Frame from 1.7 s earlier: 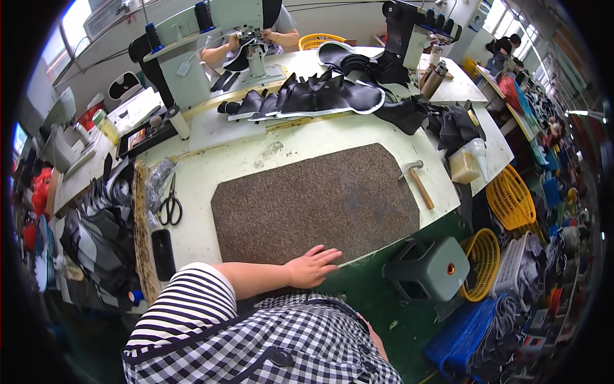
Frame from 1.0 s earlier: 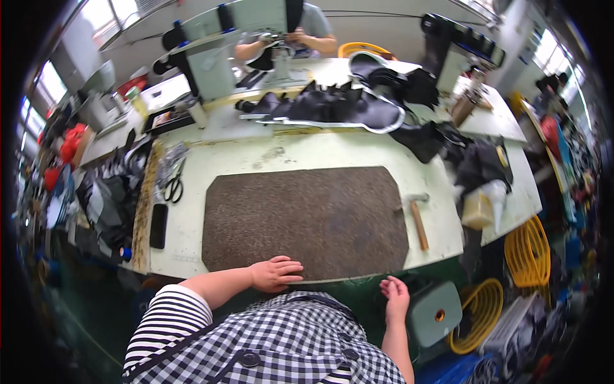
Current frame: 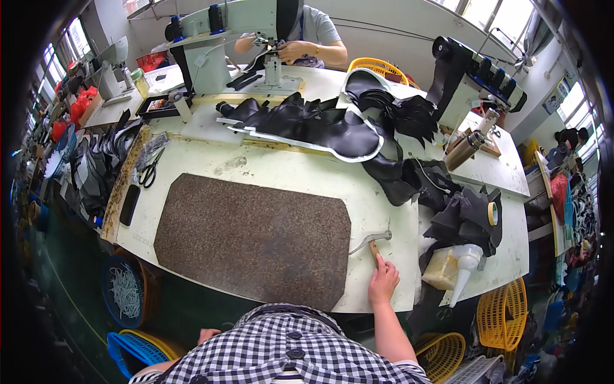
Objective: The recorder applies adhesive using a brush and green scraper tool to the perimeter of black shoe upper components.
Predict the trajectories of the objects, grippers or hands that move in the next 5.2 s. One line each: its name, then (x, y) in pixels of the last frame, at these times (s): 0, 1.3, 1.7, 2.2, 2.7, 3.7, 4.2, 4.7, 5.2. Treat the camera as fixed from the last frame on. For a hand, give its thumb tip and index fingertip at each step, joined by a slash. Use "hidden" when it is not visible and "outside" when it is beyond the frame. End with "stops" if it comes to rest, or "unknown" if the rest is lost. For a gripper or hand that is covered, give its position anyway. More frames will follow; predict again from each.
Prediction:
wooden-handled hammer: (376, 253) (395, 250) stops
stack of black shoe uppers with white edging: (307, 127) (307, 127) (305, 128) (307, 120) (291, 132) (288, 202) (282, 211) (278, 215) (284, 209)
left hand: (221, 343)/(216, 335) (266, 200)/(270, 200) (272, 134)/(262, 133) (286, 126)/(280, 123) (258, 122)/(243, 125) (278, 254)/(282, 251) (260, 285)/(266, 281) (267, 234)/(248, 219) (276, 217)/(265, 212)
right hand: (375, 273)/(380, 257) (317, 251)/(321, 233) (319, 254)/(321, 237) (323, 258)/(324, 241) (322, 258)/(322, 239) (330, 253)/(335, 238) (325, 244)/(333, 226) (303, 180)/(318, 176) (286, 222)/(307, 210)

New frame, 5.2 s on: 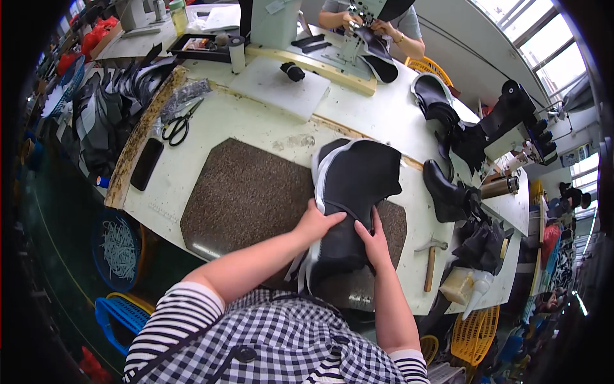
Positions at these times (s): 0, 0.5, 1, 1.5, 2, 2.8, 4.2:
stack of black shoe uppers with white edging: (350, 206) (353, 205) (358, 204) (356, 205) (341, 214) (352, 232) (342, 230)
left hand: (344, 215)/(322, 202) (337, 207)/(317, 195) (342, 204)/(325, 188) (334, 239)/(320, 212) (350, 182)/(365, 175) (322, 268)/(332, 219) (305, 259)/(315, 248)
right hand: (357, 224)/(370, 211) (385, 198)/(417, 195) (382, 197)/(392, 196) (388, 196)/(394, 200) (327, 298)/(318, 283) (339, 286)/(368, 274) (328, 255)/(340, 227)

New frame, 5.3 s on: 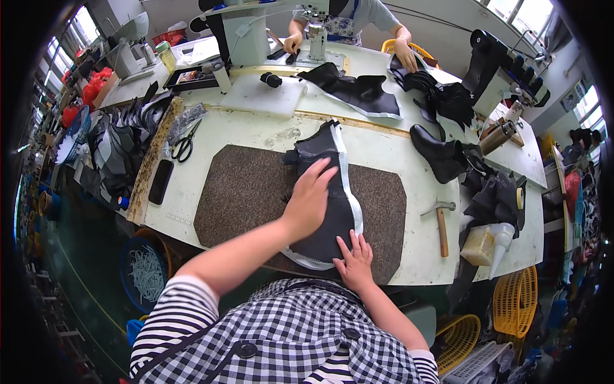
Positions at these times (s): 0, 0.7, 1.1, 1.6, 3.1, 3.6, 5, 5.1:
wooden-handled hammer: (441, 225) (441, 225) (441, 225) (441, 225) (471, 272) (470, 256) (474, 264) (474, 264)
yellowish plastic glue container: (478, 245) (478, 245) (478, 245) (479, 238) (478, 228) stops
left hand: (322, 194)/(328, 168) (323, 174)/(321, 153) (326, 179)/(327, 144) (347, 243)/(353, 218) (342, 239)/(350, 217) (347, 241)/(352, 219) (344, 243)/(340, 209) (340, 250)/(336, 213)
right hand: (334, 261)/(339, 239) (324, 264)/(327, 241) (418, 256)/(415, 251) (467, 243)/(488, 253) (462, 287)/(471, 279) (461, 271)/(475, 262) (427, 240)/(441, 226) (440, 245)/(453, 234)

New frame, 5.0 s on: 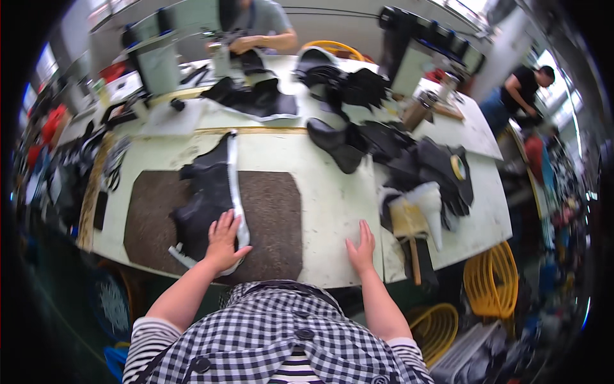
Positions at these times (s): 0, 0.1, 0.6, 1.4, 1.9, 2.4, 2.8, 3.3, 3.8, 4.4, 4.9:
yellowish plastic glue container: (408, 217) (408, 217) (413, 219) (406, 209) (313, 184) (277, 145) stops
white conical plastic cap: (431, 211) (431, 211) (435, 214) (435, 204) (310, 169) (278, 162) (270, 163) (342, 199) (349, 206) stops
green glue brush: hidden hidden hidden hidden hidden hidden hidden (271, 191) (271, 191) (285, 167) (309, 180)
left hand: (248, 250)/(238, 217) (246, 258)/(234, 221) (248, 265)/(240, 238) (245, 265)/(238, 238) (248, 266)/(240, 238) (236, 250)/(236, 229) (295, 144)/(302, 131) (296, 145)/(293, 122) (228, 265)/(225, 240) (231, 272)/(234, 250) (185, 196)/(191, 200)
right hand: (349, 240)/(364, 223) (365, 244)/(380, 230) (413, 230)/(437, 220) (409, 218)/(433, 205) (331, 198)/(331, 164) (314, 162)/(292, 144) (277, 175)/(279, 163) (349, 208)/(360, 190) (318, 226)/(319, 207) (295, 167)/(297, 158) (322, 177)/(332, 172)

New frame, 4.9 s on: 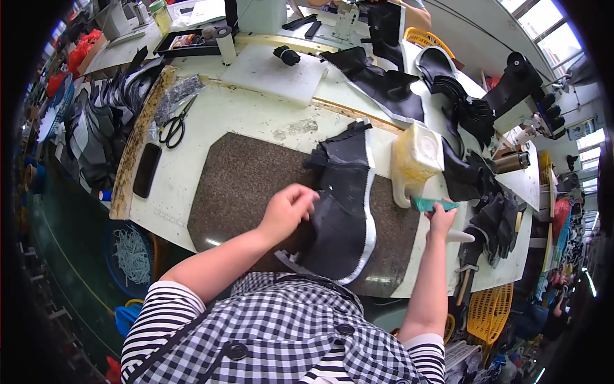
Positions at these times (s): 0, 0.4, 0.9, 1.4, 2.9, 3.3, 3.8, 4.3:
green glue brush: (435, 204) (396, 178) (387, 143) (357, 145) (377, 172) (372, 162) (427, 194) (398, 182)
left hand: (311, 196)/(316, 200) (322, 151)/(313, 156) (332, 152)/(326, 154) (327, 150)/(327, 153) (318, 146)/(314, 146) (317, 146)/(314, 146) (329, 144)/(320, 137) (327, 169)/(328, 145)
right hand: (438, 201)/(445, 197) (402, 180)/(409, 174) (392, 151)/(402, 146) (366, 162)/(356, 148) (377, 177)/(386, 167) (371, 173)/(373, 165) (428, 200)/(434, 195) (403, 181)/(407, 177)

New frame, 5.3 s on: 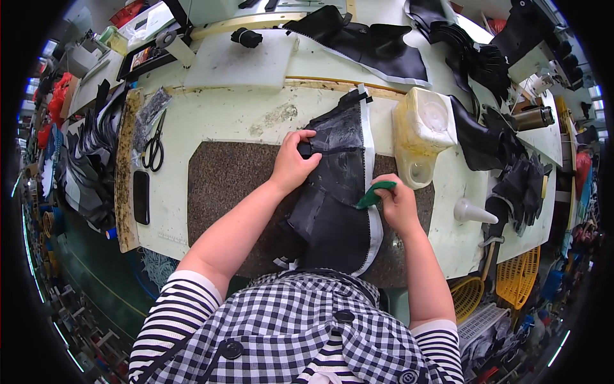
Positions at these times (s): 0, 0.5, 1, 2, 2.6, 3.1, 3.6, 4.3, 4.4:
green glue brush: (374, 194) (369, 149) (323, 124) (361, 188) (355, 164) (337, 133) (396, 166) (459, 185) (439, 197)
left hand: (318, 155)/(312, 134) (303, 145)/(296, 142) (308, 150)/(309, 149) (308, 147)/(304, 150) (307, 150)/(302, 153) (313, 157)/(306, 155) (309, 155)/(307, 151) (312, 154)/(303, 145) (313, 153)/(308, 148)
right hand: (375, 189)/(372, 185) (370, 143)/(378, 133) (324, 122)/(325, 111) (366, 186)/(362, 180) (356, 166)/(361, 158) (342, 128)/(343, 118) (397, 165)/(404, 156) (458, 180)/(464, 176) (445, 191)/(449, 186)

